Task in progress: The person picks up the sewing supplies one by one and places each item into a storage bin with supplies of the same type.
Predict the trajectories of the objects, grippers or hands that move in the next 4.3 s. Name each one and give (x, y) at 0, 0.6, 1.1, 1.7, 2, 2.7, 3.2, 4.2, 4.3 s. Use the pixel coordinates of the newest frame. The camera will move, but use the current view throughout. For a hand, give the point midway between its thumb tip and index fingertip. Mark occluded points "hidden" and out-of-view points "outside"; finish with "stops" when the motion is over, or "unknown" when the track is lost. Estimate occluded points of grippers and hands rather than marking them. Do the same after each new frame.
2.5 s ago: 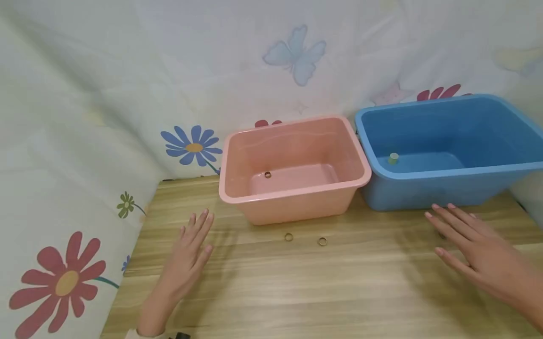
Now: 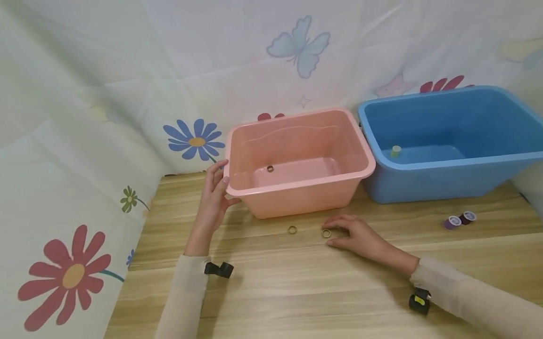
gold thimble ring: (327, 234) (327, 234) (328, 231) (328, 226) (329, 223) (331, 210) (330, 195) (310, 142) (307, 136)
right hand: (318, 232) (318, 233) (319, 232) (320, 226) (321, 222) (325, 213) (324, 199) (305, 148) (302, 144)

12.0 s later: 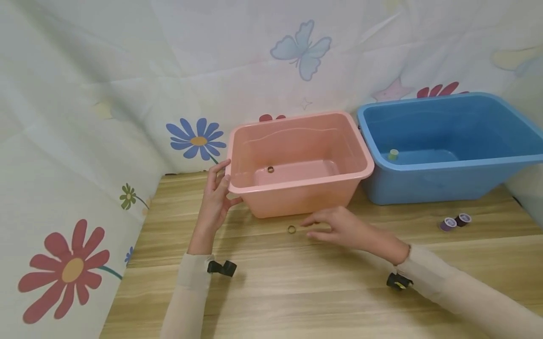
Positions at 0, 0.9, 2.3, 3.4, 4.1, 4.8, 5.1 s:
right hand: (298, 230) (289, 228) stops

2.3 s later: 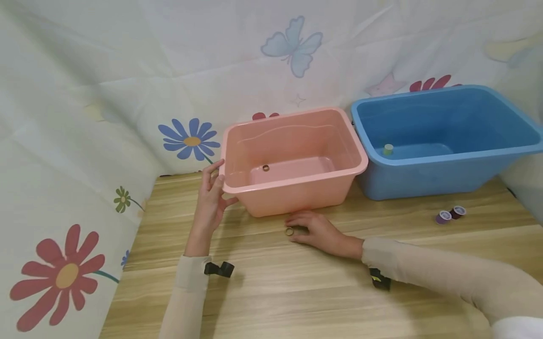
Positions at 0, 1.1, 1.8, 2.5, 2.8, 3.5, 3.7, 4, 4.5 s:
gold thimble ring: (289, 232) (289, 228) (291, 227) (292, 228) (291, 226) (286, 209) (285, 199) (286, 182) (275, 151)
right hand: (282, 230) (283, 227) (285, 227) (284, 227) (284, 227) (282, 212) (280, 202) (280, 184) (270, 154)

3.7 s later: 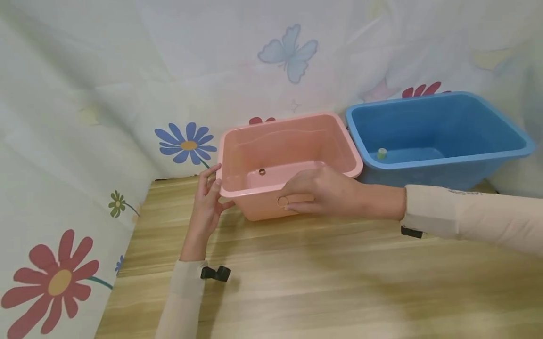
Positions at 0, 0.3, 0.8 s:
gold thimble ring: (283, 202) (282, 185) (272, 154)
right hand: (277, 205) (277, 187) (267, 157)

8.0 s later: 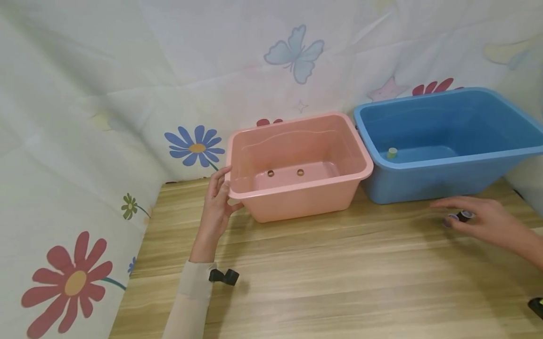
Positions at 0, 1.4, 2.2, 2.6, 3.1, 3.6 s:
dark maroon thread spool: (465, 216) (465, 216) (465, 213) (466, 208) (465, 203) (460, 199)
right hand: (427, 213) (456, 212) (455, 214) (456, 209) (457, 205) (450, 201)

